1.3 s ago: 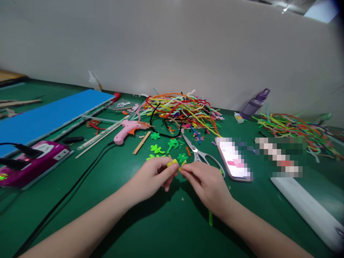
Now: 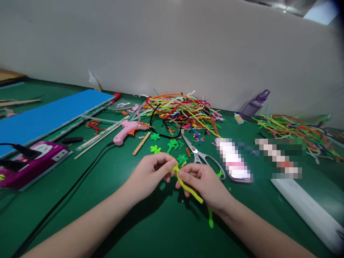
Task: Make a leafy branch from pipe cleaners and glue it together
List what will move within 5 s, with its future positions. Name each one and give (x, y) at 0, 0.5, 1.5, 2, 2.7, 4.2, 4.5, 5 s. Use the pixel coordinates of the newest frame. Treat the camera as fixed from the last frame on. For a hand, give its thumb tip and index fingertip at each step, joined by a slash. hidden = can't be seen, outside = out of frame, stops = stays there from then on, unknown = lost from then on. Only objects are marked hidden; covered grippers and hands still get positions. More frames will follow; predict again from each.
yellow pipe cleaner leaf: (178, 173) (175, 169) (177, 177) (178, 178) (175, 170) (178, 177) (176, 180) (175, 178)
left hand: (178, 162)/(176, 170) (179, 168)/(175, 174) (183, 183)/(175, 189) (184, 183)/(175, 190) (179, 167)/(176, 170) (183, 171)/(178, 174) (182, 171)/(178, 174) (180, 169)/(177, 172)
right hand: (177, 173)/(176, 179) (184, 171)/(181, 169) (185, 175)/(184, 178) (186, 175)/(189, 184) (184, 174)/(181, 173) (180, 182)/(182, 189) (177, 187)/(179, 188) (178, 179)/(178, 183)

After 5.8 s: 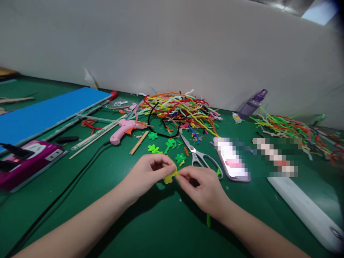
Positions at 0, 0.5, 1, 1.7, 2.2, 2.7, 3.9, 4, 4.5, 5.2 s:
yellow pipe cleaner leaf: (171, 176) (175, 166) (174, 164) (170, 161) (173, 167) stops
left hand: (178, 167)/(175, 170) (168, 162)/(179, 159) (179, 171)/(175, 178) (176, 162)/(172, 171) (178, 174)/(172, 183) (177, 175)/(170, 180) (177, 169)/(174, 170) (177, 168)/(174, 170) (178, 165)/(174, 172) (178, 165)/(174, 174)
right hand: (180, 178)/(177, 181) (179, 172)/(180, 178) (178, 175)/(181, 182) (177, 175)/(174, 177) (182, 174)/(179, 173) (183, 171)/(182, 173) (183, 173)/(177, 167) (182, 174)/(176, 168) (181, 173)/(174, 161) (183, 175)/(174, 163)

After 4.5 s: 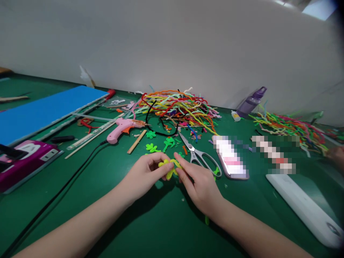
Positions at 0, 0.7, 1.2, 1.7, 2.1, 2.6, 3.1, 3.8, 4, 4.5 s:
yellow pipe cleaner leaf: (169, 168) (169, 169) (169, 167) (169, 166) (168, 166) (173, 177) (171, 173) (169, 175) (170, 165) (171, 166)
left hand: (176, 164)/(172, 171) (176, 164)/(172, 173) (175, 164)/(172, 170) (175, 165)/(175, 166) (174, 162)/(172, 167) (175, 172)/(175, 175) (175, 170)/(176, 173) (175, 163)/(177, 165) (169, 155)/(175, 153) (175, 170)/(177, 170)
right hand: (179, 172)/(172, 159) (181, 174)/(171, 162) (180, 174)/(172, 158) (181, 174)/(173, 170) (178, 173)/(172, 168) (179, 175)/(172, 196) (175, 177)/(177, 184) (180, 176)/(174, 178) (178, 168)/(179, 176) (175, 175)/(174, 179)

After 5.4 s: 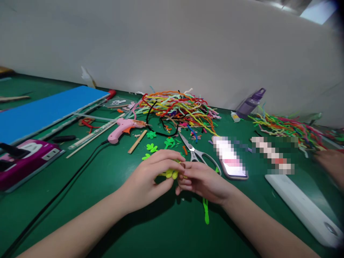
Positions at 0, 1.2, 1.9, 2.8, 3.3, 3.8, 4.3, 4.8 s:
yellow pipe cleaner leaf: (171, 173) (170, 166) (170, 166) (171, 159) (165, 161) (171, 162) (177, 161) (178, 162)
left hand: (170, 176)/(185, 173) (170, 156)/(172, 157) (172, 167)/(178, 166) (169, 152)/(170, 158) (177, 164)/(172, 179) (174, 160)/(170, 169) (179, 166)/(176, 166) (179, 167)/(176, 174)
right hand: (181, 172)/(182, 176) (179, 169)/(180, 178) (175, 171)/(174, 177) (180, 170)/(178, 174) (179, 176)/(178, 181) (178, 178)/(180, 184) (177, 167)/(177, 169) (178, 167)/(178, 167)

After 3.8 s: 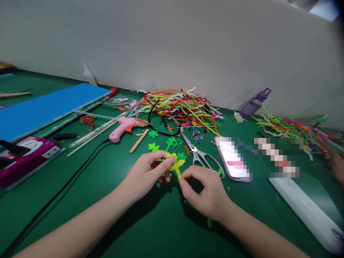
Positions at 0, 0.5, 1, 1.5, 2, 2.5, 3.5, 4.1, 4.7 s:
yellow pipe cleaner leaf: (174, 163) (180, 162) (181, 163) (177, 166) (176, 167) (177, 167) (176, 163) (179, 172) (178, 168)
left hand: (177, 161)/(173, 170) (182, 167)/(179, 167) (182, 169)/(178, 175) (180, 165)/(177, 164) (180, 165)/(177, 166) (180, 164)/(178, 170) (180, 167)/(175, 177) (183, 177)/(175, 185) (182, 173)/(178, 178)
right hand: (182, 180)/(183, 186) (181, 168)/(180, 170) (182, 169)/(181, 168) (178, 171)/(178, 173) (181, 169)/(181, 165) (181, 168)/(181, 166) (182, 168)/(182, 170) (182, 166)/(180, 165) (181, 170)/(182, 167)

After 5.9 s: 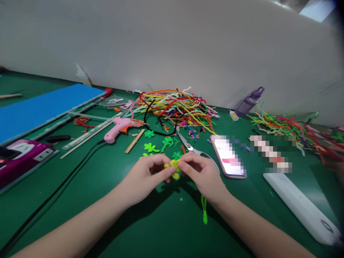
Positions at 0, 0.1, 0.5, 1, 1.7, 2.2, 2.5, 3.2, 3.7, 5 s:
yellow pipe cleaner leaf: (174, 168) (174, 168) (173, 172) (174, 174) (172, 171) (173, 173) (173, 171) (175, 190) (170, 191) (170, 193)
left hand: (177, 169)/(173, 174) (178, 170)/(172, 176) (177, 170)/(172, 170) (177, 170)/(172, 170) (176, 167)/(172, 167) (175, 165)/(173, 170) (176, 163)/(173, 165) (174, 178)/(172, 178) (165, 189)/(164, 191) (165, 188)/(161, 190)
right hand: (179, 165)/(177, 167) (179, 164)/(177, 167) (177, 166)/(176, 169) (177, 165)/(176, 169) (176, 167)/(176, 167) (176, 169)/(175, 168) (178, 166)/(176, 165) (190, 168)/(184, 174) (169, 196)/(169, 190) (171, 195)/(169, 190)

